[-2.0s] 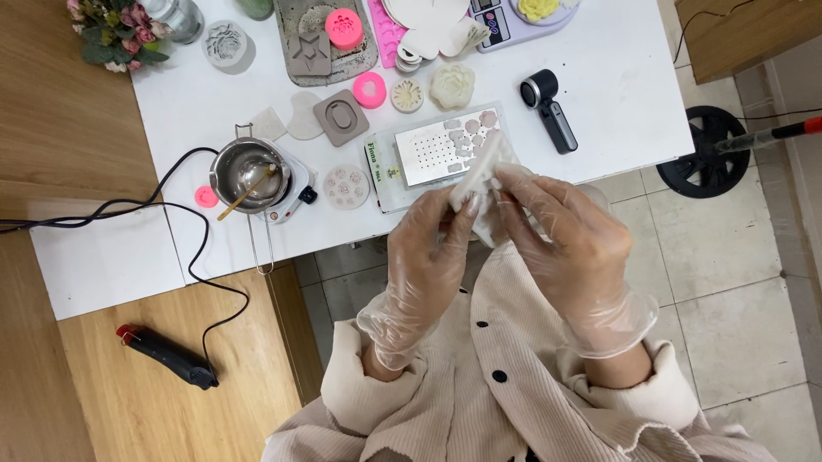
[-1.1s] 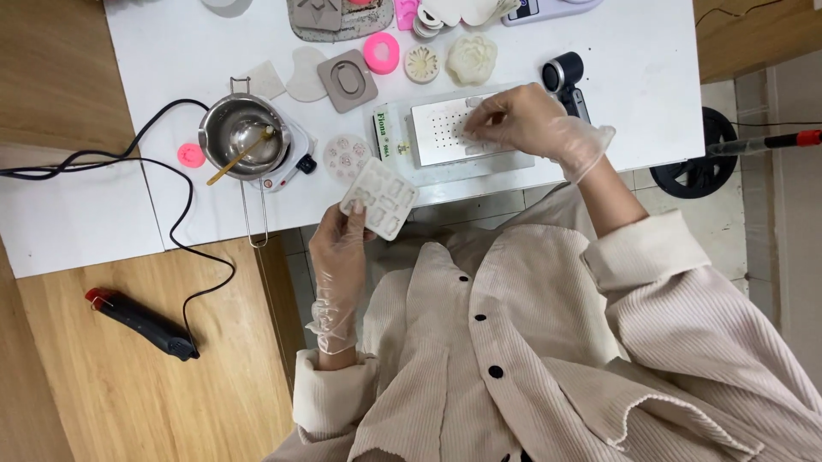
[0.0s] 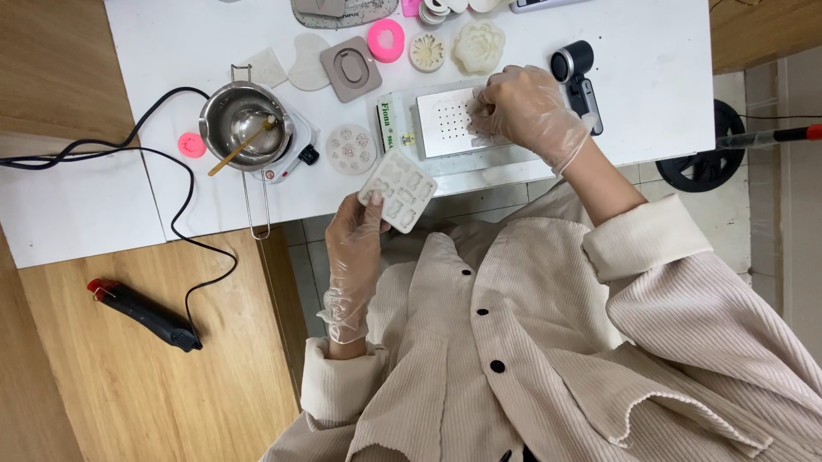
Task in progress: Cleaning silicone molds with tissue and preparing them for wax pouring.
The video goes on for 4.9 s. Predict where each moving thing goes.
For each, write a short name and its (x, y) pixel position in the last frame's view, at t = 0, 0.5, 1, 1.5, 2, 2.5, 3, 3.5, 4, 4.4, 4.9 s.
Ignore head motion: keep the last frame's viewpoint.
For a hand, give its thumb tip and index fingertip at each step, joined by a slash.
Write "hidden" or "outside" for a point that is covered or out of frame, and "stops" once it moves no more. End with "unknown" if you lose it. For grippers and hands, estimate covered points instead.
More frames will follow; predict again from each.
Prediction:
square white multi-cavity silicone mold: (398, 191) (399, 190) (450, 169) (505, 178) (531, 184) (527, 194) (524, 202) (519, 198) stops
left hand: (377, 195)/(385, 194) (377, 196)/(385, 192) (417, 180)/(427, 176) (481, 169)/(483, 157) (523, 180)/(511, 166) (522, 189)/(518, 175) (527, 189)/(520, 181) (519, 182)/(514, 176) (505, 178)/(503, 169) (497, 176)/(500, 164) (499, 180)/(497, 170)
right hand: (478, 116)/(492, 103) (485, 122)/(488, 106) (498, 147)/(490, 111) (534, 192)/(554, 135) (553, 197)/(600, 147) (557, 202)/(593, 137) (547, 209)/(588, 136) (536, 203)/(570, 139) (539, 193)/(571, 137) (544, 185)/(565, 150) (549, 159)/(551, 145)

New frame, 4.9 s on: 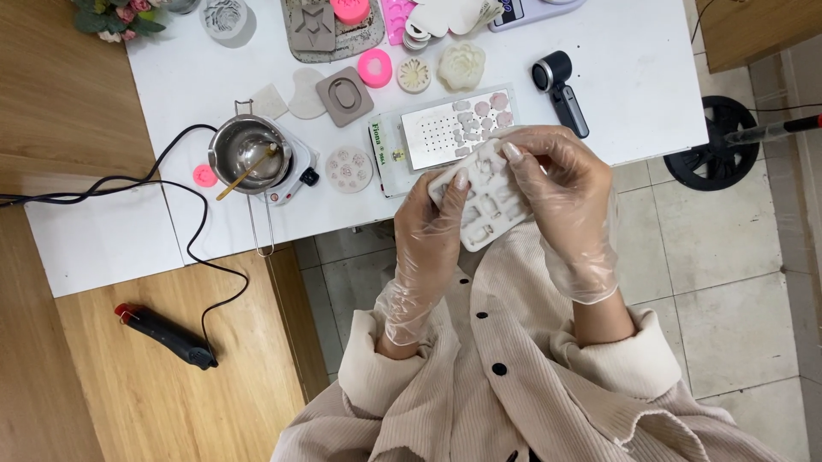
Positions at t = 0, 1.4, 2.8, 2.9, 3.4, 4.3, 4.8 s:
square white multi-cavity silicone mold: (483, 193) (432, 221) (419, 213) (420, 212) (415, 211) (455, 206) (456, 214)
small pale wax figure: (505, 145) (462, 125) (454, 130) (455, 130) (453, 128) hidden hidden
left hand: (463, 181)/(466, 173) (418, 206)/(421, 208) (404, 201)/(407, 200) (404, 201)/(407, 201) (397, 200)/(401, 203) (450, 193)/(448, 186) (455, 199)/(451, 187)
right hand: (506, 158)/(507, 144) (465, 135)/(469, 116) (457, 127)/(460, 116) (458, 127)/(461, 116) (457, 127)/(460, 112) (481, 194)/(473, 160) (480, 205)/(481, 175)

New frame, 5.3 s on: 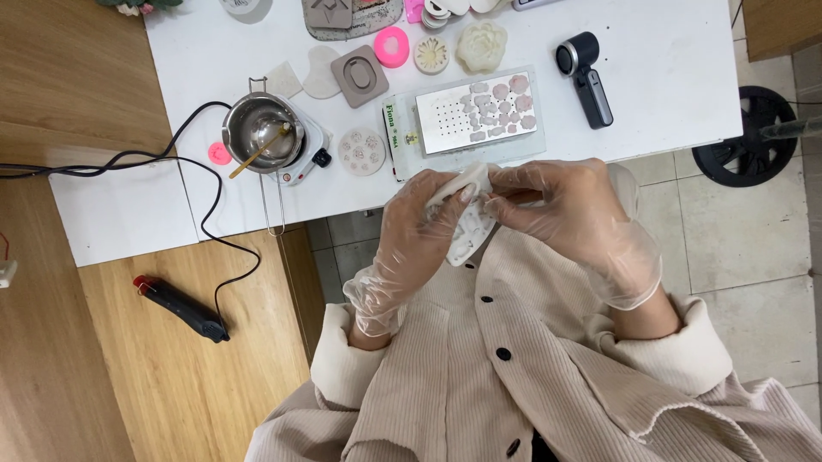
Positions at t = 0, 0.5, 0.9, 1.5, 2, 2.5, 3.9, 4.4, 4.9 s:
square white multi-cavity silicone mold: (466, 213) (461, 218) (462, 220) (464, 229) (460, 203) (459, 202) (422, 214) stops
small pale wax figure: hidden hidden hidden (480, 205) (493, 171) (469, 177) (424, 94) stops
left hand: (470, 190)/(465, 182) (467, 195)/(468, 187) (469, 199)/(471, 192) (466, 206)/(467, 198) (449, 183)/(455, 181) (437, 185)/(445, 182) (400, 201)/(409, 199) stops
right hand: (495, 205)/(495, 174) (497, 206)/(493, 189) (494, 208)/(489, 193) (493, 218)/(496, 197) (508, 184)/(504, 170) (492, 196)/(485, 166) (455, 109)/(453, 93) (453, 104)/(448, 92) (455, 98)/(449, 90)

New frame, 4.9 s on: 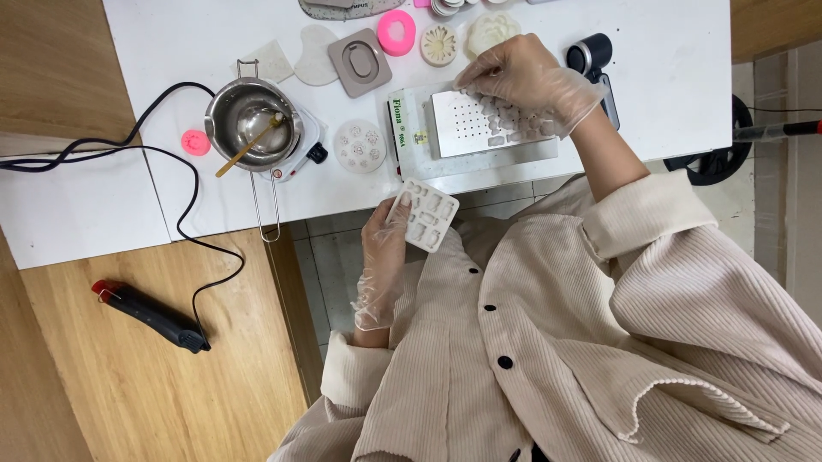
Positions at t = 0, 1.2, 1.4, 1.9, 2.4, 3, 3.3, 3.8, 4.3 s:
square white multi-cavity silicone mold: (424, 214) (420, 214) (420, 213) (428, 182) (519, 149) (415, 45) (366, 95) hidden hidden
small pale wax figure: (462, 90) (480, 89) (497, 103) stops
left hand: (405, 200)/(413, 197) (402, 199)/(408, 197) (402, 199)/(409, 197) (401, 183)/(410, 179) (487, 248)/(468, 232) (458, 291)/(406, 278) (369, 248)/(355, 254) (363, 231)/(354, 250) (376, 224)/(362, 233)
right hand: (470, 90)/(463, 81) (479, 88)/(472, 78) (479, 83)/(474, 68) (498, 156)/(490, 124) (540, 160)/(533, 152) (430, 34)/(433, 40) (393, 83)/(376, 71) (338, 70)/(332, 24) (336, 59)/(331, 25)

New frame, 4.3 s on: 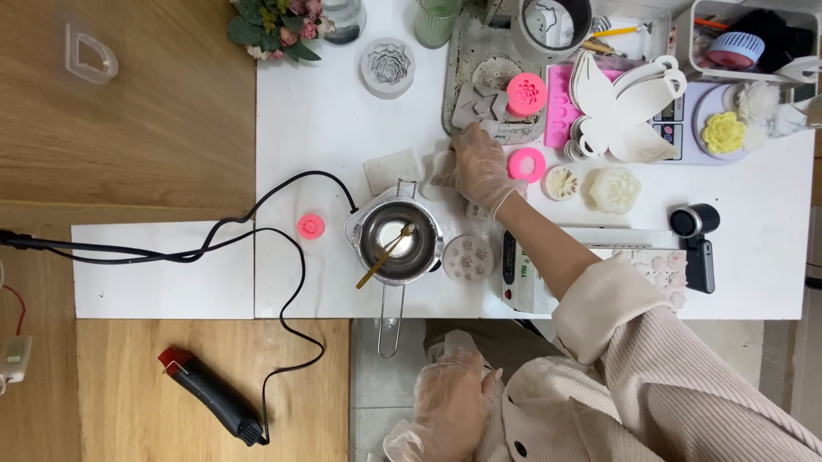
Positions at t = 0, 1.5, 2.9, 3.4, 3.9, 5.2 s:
rounded translucent white silicone mold: (442, 173) outside (682, 437) (642, 418) (614, 401) (570, 366)
thin white wax leaf: hidden hidden (708, 380) (720, 380) (728, 365) (609, 309)
left hand: (498, 370)/(474, 369) (700, 431)/(680, 383) (647, 406)/(623, 370) (613, 395)/(591, 362) (592, 384)/(567, 352) (557, 358)/(528, 333)
right hand: (459, 167)/(464, 137) outside (759, 400)/(711, 373) (729, 394)/(727, 345) (753, 384)/(731, 354) (618, 330)/(616, 319)

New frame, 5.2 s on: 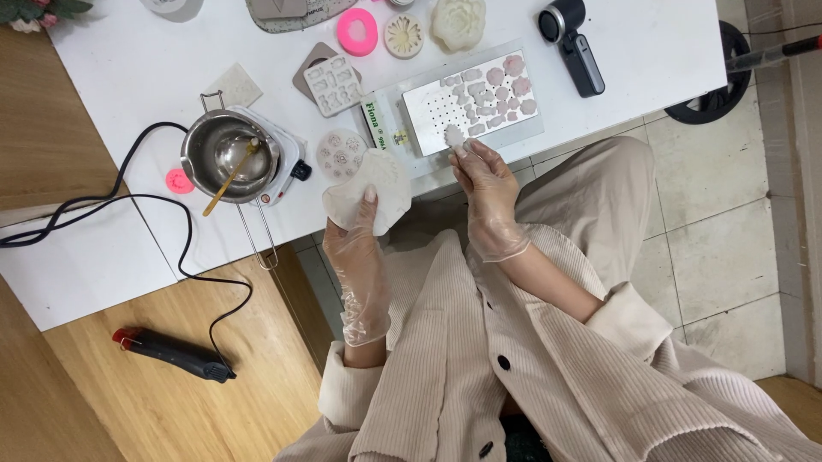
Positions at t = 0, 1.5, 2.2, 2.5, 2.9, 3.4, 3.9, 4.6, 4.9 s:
rounded translucent white silicone mold: (369, 193) (407, 190) (369, 194) (317, 227) (282, 249) (282, 234) (404, 182) (494, 192) (465, 182)
thin white wax leaf: (455, 137) (602, 80) (478, 100) (314, 172) (217, 157) hidden hidden hidden hidden
left hand: (368, 193)/(358, 187) (405, 190)/(392, 180) (353, 198)/(356, 194) (289, 242)/(303, 227) (256, 268)/(276, 251) (254, 251)/(274, 234) (381, 174)/(384, 148) (475, 169)/(478, 158) (431, 163)/(438, 149)
right hand: (466, 153)/(470, 145) (614, 117)/(612, 87) (500, 127)/(498, 99) (341, 169)/(332, 154) (232, 152)/(219, 140) (222, 136)/(213, 129) (443, 189)/(431, 146) (535, 180)/(530, 157) (574, 138)/(545, 122)

